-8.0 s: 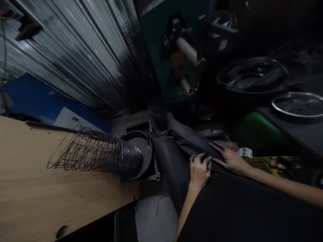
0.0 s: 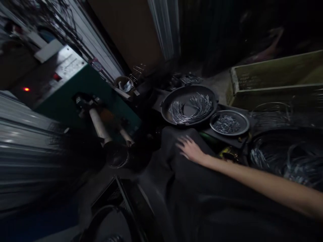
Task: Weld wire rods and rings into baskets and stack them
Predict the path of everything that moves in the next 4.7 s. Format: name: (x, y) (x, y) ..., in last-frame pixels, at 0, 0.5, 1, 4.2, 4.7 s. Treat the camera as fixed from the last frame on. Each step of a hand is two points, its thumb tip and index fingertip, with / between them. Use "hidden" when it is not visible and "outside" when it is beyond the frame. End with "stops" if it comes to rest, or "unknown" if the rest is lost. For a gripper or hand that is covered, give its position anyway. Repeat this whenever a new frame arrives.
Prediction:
bent wire rod frame: hidden hidden (168, 173) (163, 178) (163, 178)
thin wire ring: hidden hidden hidden (144, 127) (155, 148)
right hand: (180, 149)/(177, 142) (208, 197)/(202, 194) (223, 134)/(224, 129) unknown

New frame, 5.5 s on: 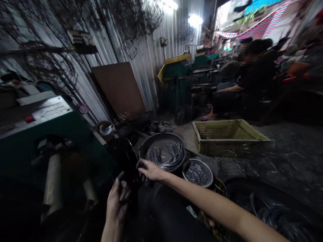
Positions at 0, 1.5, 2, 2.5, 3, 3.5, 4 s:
bent wire rod frame: hidden hidden hidden (129, 241) (109, 238) outside outside
thin wire ring: (131, 160) (125, 191) (125, 192) (124, 197) (120, 199) (110, 207) (99, 216)
right hand: (138, 172)/(135, 170) (127, 212)/(127, 213) (127, 212)/(127, 214) (123, 200)/(123, 201) (114, 192)/(114, 192) unknown

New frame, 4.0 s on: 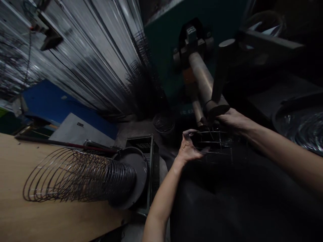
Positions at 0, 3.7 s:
left hand: (212, 150)/(195, 133) (203, 147)/(190, 129)

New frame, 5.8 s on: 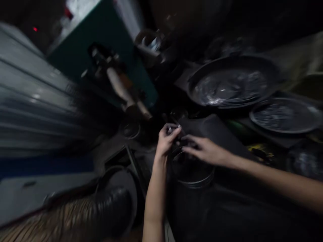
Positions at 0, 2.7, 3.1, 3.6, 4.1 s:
bent wire rod frame: (191, 165) (144, 135) (143, 134) (145, 134) (142, 138)
thin wire ring: (192, 168) (146, 131) (145, 132) (149, 130) (142, 133)
left hand: (182, 129)/(177, 132) (157, 135)/(143, 129) (156, 134)/(143, 126) (155, 134)/(140, 128) (153, 135)/(135, 130)
right hand: (186, 145)/(182, 142) (144, 118)/(148, 114) (144, 117)/(147, 113) (149, 106)/(150, 108) (138, 114)/(146, 112)

